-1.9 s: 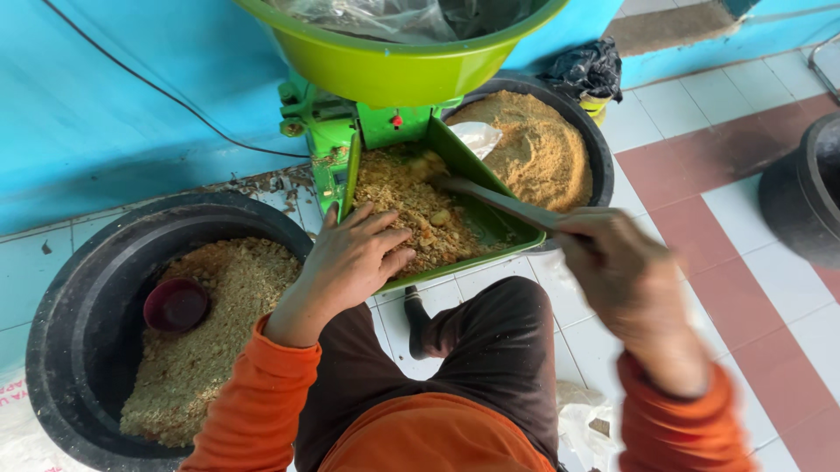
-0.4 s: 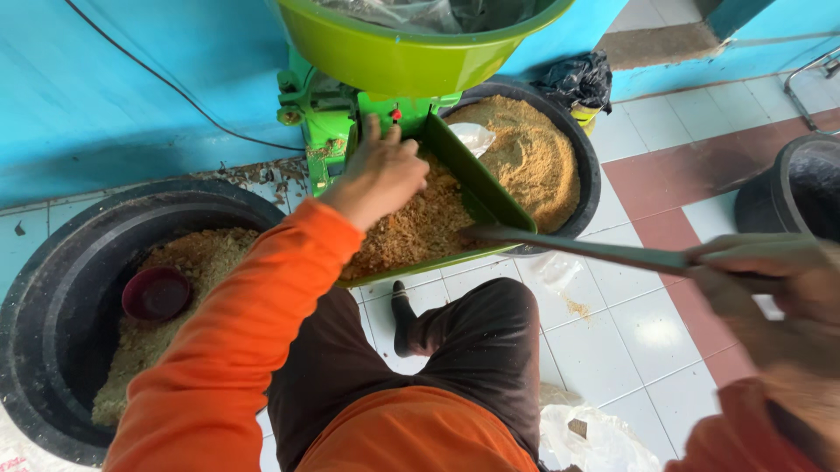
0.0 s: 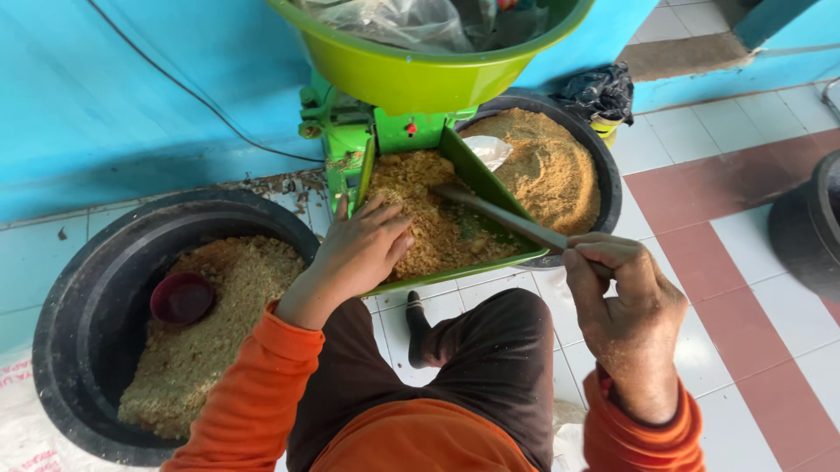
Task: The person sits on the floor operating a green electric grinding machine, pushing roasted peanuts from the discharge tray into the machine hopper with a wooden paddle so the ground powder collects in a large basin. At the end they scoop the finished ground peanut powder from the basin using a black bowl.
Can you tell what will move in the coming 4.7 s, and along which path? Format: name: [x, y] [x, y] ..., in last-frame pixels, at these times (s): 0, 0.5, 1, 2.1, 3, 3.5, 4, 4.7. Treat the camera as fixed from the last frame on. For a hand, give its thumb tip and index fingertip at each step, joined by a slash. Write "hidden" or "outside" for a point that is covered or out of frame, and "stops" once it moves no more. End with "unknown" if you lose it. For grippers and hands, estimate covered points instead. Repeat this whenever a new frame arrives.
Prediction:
long wooden paddle: [518, 224] [465, 189] [452, 187] [442, 194] [470, 198] [476, 202] [455, 186] [600, 269]
batch of crushed roasted peanuts: [430, 220] [412, 220] stops
right hand: [566, 245]/[584, 244] [492, 228]/[503, 223] [474, 224]/[480, 216] [475, 225]/[488, 220] [507, 237]/[513, 224] [500, 236]/[507, 229] [477, 220]/[479, 212] [690, 303]/[695, 277]

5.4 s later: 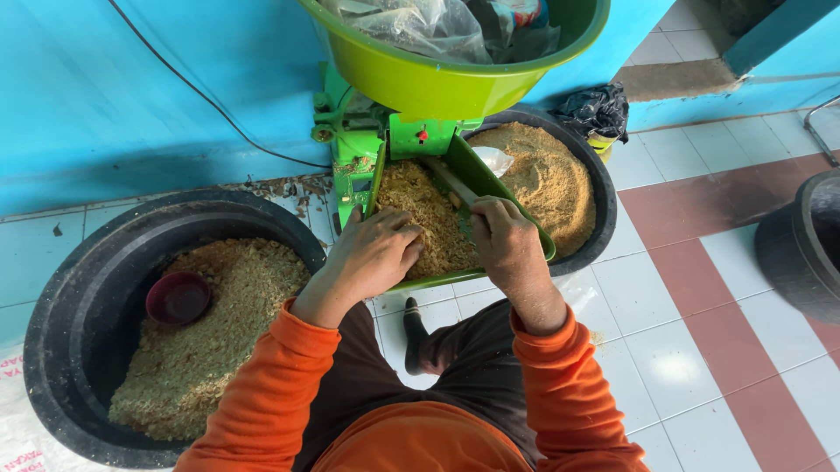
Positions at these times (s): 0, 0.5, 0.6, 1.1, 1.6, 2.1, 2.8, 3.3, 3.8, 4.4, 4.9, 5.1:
long wooden paddle: [458, 187] [565, 240] [534, 234] [451, 187] [566, 247] [474, 206] [458, 191] [466, 211] [473, 195] [461, 191] [586, 253] [585, 274]
right hand: [475, 218]/[478, 209] [621, 276]/[625, 258] [590, 270]/[592, 250] [466, 218]/[465, 209] [634, 301]/[630, 276] [502, 251]/[501, 240] [474, 222]/[472, 210] [493, 250]/[494, 235] [499, 228]/[497, 211] [484, 226]/[481, 213] [670, 298]/[665, 270] [666, 312]/[656, 286]

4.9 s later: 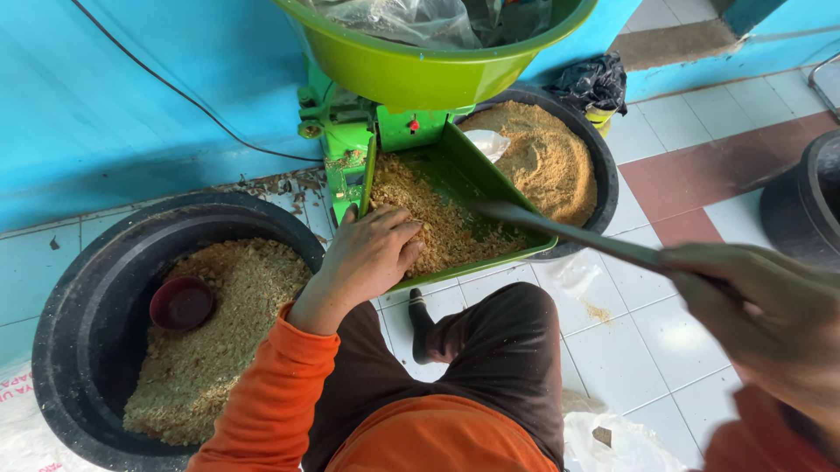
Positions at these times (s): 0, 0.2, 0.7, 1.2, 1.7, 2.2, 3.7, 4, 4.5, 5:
long wooden paddle: [591, 240] [590, 262] [447, 189] [478, 217] [439, 192] [496, 186] [504, 199] [530, 234] [467, 198] [503, 205]
left hand: [414, 247]/[414, 228] [416, 246]/[413, 226] [415, 246]/[415, 227] [415, 245]/[413, 226] [414, 245]/[413, 228] [423, 257]/[424, 231] [397, 207]/[383, 221] [382, 170]/[377, 186] [389, 213]/[377, 213] [428, 183]/[401, 186]
right hand: [681, 284]/[674, 255] [677, 298]/[665, 271] [469, 230]/[467, 215] [534, 250]/[523, 228] [457, 237]/[452, 220] [538, 212]/[540, 200] [557, 235]/[563, 227] [592, 263]/[603, 252] [487, 237]/[495, 230] [535, 251]/[543, 242]

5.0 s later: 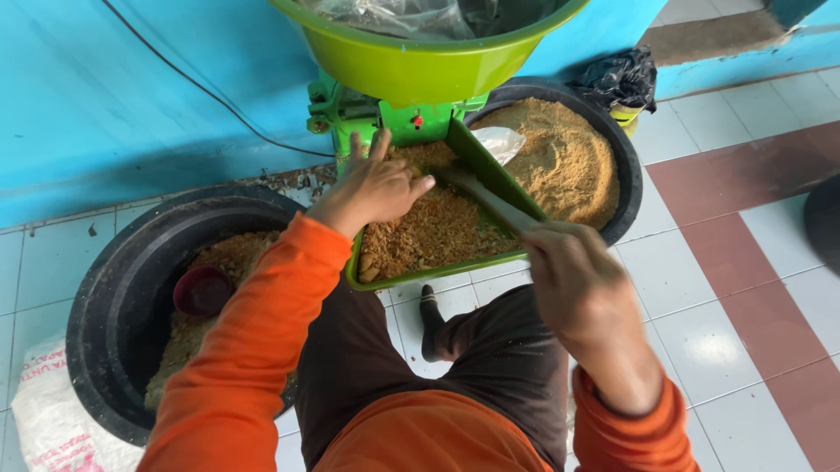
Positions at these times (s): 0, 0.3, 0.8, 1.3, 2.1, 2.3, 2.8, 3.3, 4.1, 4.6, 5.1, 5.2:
long wooden paddle: [496, 203] [473, 189] [444, 203] [453, 187] [452, 199] [436, 188] [460, 178] [455, 199] [468, 219] [417, 193] [446, 180] [486, 198]
batch of crushed roasted peanuts: [424, 223] [430, 215] [412, 223] [422, 219] [424, 216] [418, 215] [429, 216] [416, 212] [421, 214] [396, 210] [417, 216] [416, 220]
left hand: [432, 180]/[407, 183] [417, 239]/[394, 239] [362, 258]/[356, 266] [370, 248]/[365, 253] [407, 229]/[402, 224] [416, 239]/[413, 229] [419, 241]/[411, 229] [419, 237]/[403, 242] [420, 242]/[406, 239] [418, 239]/[403, 240] [386, 209]/[382, 209] [384, 197]/[372, 210]
right hand: [528, 251]/[534, 241] [497, 229]/[504, 217] [471, 242]/[479, 232] [479, 225]/[480, 213] [476, 252]/[480, 241] [453, 243]/[455, 230] [486, 218]/[489, 211] [494, 236]/[501, 223] [528, 259]/[529, 243] [438, 246]/[437, 232] [489, 221]/[487, 208] [557, 251]/[556, 233]

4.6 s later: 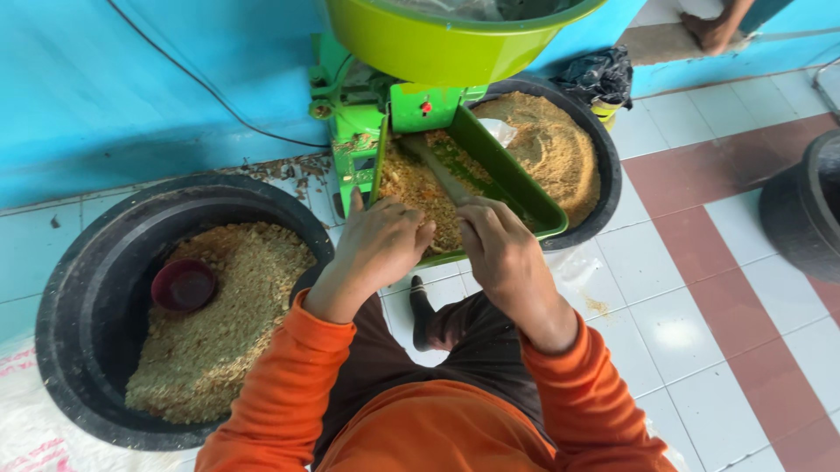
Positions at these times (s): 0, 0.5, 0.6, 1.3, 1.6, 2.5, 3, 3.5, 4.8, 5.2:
long wooden paddle: [444, 177] [467, 166] [506, 183] [451, 186] [452, 183] [446, 171] [471, 163] [591, 192] [533, 196] [558, 196]
batch of crushed roasted peanuts: [423, 194] [438, 201] [437, 205] [431, 201] [433, 200] [432, 200] [437, 198] [439, 201] [438, 207] [478, 198]
left hand: [430, 225]/[413, 226] [397, 196]/[393, 196] [392, 185]/[381, 197] [391, 187]/[397, 176] [398, 216]/[398, 207] [391, 223]/[392, 221] [393, 209]/[400, 200] [384, 203]/[388, 192] [386, 173]/[384, 182] [412, 194]/[411, 190]
right hand: [463, 229]/[463, 215] [507, 206]/[507, 192] [575, 233]/[575, 216] [490, 235]/[498, 224] [487, 230]/[494, 221] [468, 218]/[474, 209] [488, 200]/[492, 191] [729, 247]/[724, 242] [563, 246]/[579, 240] [615, 265]/[634, 263]

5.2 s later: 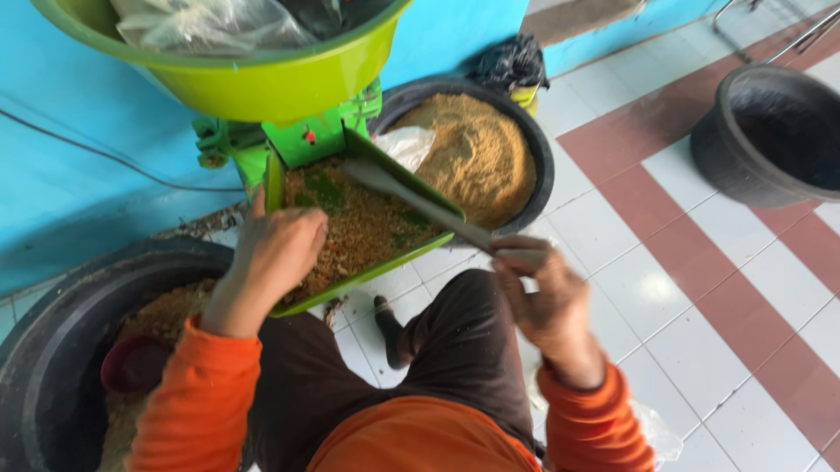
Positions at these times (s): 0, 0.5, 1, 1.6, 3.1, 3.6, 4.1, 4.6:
long wooden paddle: [430, 210] [425, 208] [373, 193] [379, 224] [346, 211] [356, 183] [366, 190] [356, 195]
batch of crushed roasted peanuts: [353, 229] [343, 226] [342, 226] [312, 232] [330, 234] [337, 234] stops
left hand: [318, 231]/[318, 227] [314, 227]/[317, 210] [312, 250]/[314, 235] [317, 255]/[319, 239] [298, 244]/[298, 223] [308, 244]/[316, 224] [305, 226]/[314, 230] [311, 230]/[329, 225]
right hand: [500, 263]/[512, 259] [516, 257]/[525, 254] [413, 227]/[415, 216] [449, 260]/[437, 235] [393, 253]/[377, 232] [385, 222]/[371, 196] [408, 224]/[399, 206] [398, 223]/[391, 207]

